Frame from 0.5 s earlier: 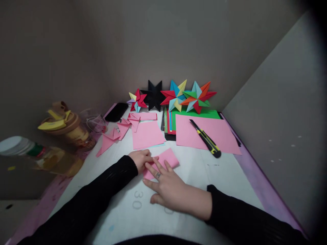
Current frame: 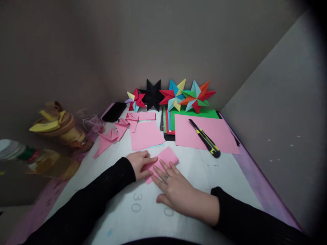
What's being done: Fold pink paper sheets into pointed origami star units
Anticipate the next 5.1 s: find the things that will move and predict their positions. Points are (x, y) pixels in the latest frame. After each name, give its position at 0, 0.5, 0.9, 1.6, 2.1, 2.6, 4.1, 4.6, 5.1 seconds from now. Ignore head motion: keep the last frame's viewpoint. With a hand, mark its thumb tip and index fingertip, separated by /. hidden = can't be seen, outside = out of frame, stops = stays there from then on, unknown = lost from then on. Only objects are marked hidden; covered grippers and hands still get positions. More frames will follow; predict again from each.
pink square paper sheet: (160, 165) (159, 165) (159, 165) (159, 164) (159, 165) (159, 165) (160, 163) (167, 172) (158, 161)
left hand: (151, 172)/(158, 158) (150, 185)/(157, 157) (152, 182)/(157, 159) (154, 183)/(162, 174) (143, 196)/(148, 184) (147, 195)/(148, 184) (151, 178)/(149, 157) (146, 162)/(148, 157) (145, 159)/(140, 161)
right hand: (155, 203)/(150, 177) (173, 180)/(173, 166) (172, 176)/(173, 161) (168, 189)/(171, 166) (170, 183)/(177, 162) (157, 208)/(153, 178) (182, 167)/(175, 157) (183, 173)/(187, 174) (182, 168)/(170, 164)

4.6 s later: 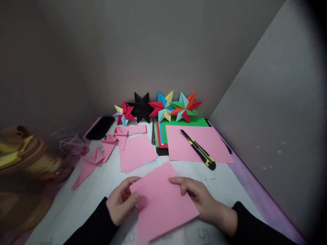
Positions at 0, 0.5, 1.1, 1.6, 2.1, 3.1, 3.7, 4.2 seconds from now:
pink square paper sheet: (162, 199) (151, 186) (142, 178) (143, 182) stops
left hand: (137, 190)/(140, 181) (136, 185)/(131, 188) (133, 189)/(137, 177) (144, 217)/(145, 204) (148, 225)/(150, 210) (143, 199)/(149, 194) (146, 196)/(144, 202) (143, 199)/(150, 197)
right hand: (181, 197)/(185, 199) (179, 191)/(165, 188) (160, 192)/(146, 188) (163, 198)/(159, 201) (165, 192)/(160, 197) (151, 179)/(154, 181) (155, 181)/(157, 182) (167, 194)/(157, 187)

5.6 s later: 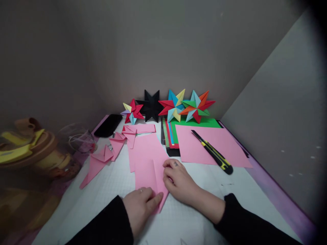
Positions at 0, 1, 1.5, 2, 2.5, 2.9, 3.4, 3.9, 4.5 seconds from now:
left hand: (149, 204)/(163, 194) (150, 203)/(163, 194) (149, 205)/(161, 195) (154, 204)/(162, 196) (158, 212)/(157, 209) (158, 216)/(159, 214) (150, 221)/(168, 204) (150, 217)/(165, 208) (147, 224)/(162, 211)
right hand: (167, 177)/(167, 182) (167, 177)/(167, 181) (166, 177)/(166, 180) (172, 196)/(163, 191) (183, 193)/(175, 203) (167, 183)/(167, 188) (164, 182)/(164, 185) stops

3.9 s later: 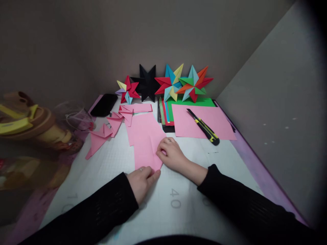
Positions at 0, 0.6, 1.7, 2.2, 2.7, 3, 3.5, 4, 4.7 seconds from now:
left hand: (147, 177)/(160, 171) (146, 182)/(158, 173) (156, 191)/(159, 170) (158, 200)/(161, 169) (157, 198)/(159, 169) (157, 198)/(159, 170) (163, 198)/(159, 172) (164, 199)/(159, 171) (161, 199)/(159, 172)
right hand: (158, 151)/(159, 153) (158, 151)/(158, 153) (158, 151)/(158, 153) (158, 150)/(158, 153) (158, 150)/(158, 153) (158, 150)/(159, 154) (158, 150)/(158, 153) (158, 150)/(158, 152) (164, 176)/(159, 171)

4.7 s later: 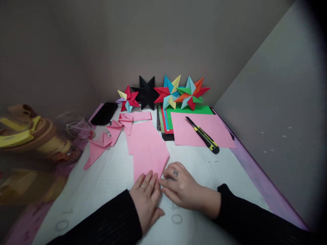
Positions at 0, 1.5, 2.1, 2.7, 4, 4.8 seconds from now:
left hand: (162, 213)/(160, 183) (158, 201)/(158, 183) (157, 206)/(158, 183) (148, 186)/(157, 180) (137, 168)/(144, 160) (149, 186)/(157, 173)
right hand: (164, 188)/(159, 182) (167, 192)/(158, 189) (166, 188)/(159, 179) (172, 167)/(167, 158) (160, 173)/(156, 162) (158, 159)/(158, 160)

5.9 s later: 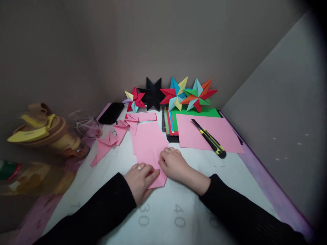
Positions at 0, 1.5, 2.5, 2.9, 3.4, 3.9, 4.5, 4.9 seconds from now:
left hand: (153, 187)/(161, 172) (157, 195)/(160, 171) (156, 195)/(160, 171) (156, 195)/(159, 171) (156, 195)/(159, 171) (157, 194)/(160, 171) (155, 195)/(159, 171) (145, 173)/(150, 160)
right hand: (161, 160)/(162, 162) (169, 188)/(165, 186) (170, 185)/(163, 176) (173, 169)/(171, 158) (174, 170)/(171, 160) (169, 199)/(164, 192) (173, 171)/(171, 155) (168, 192)/(160, 167)

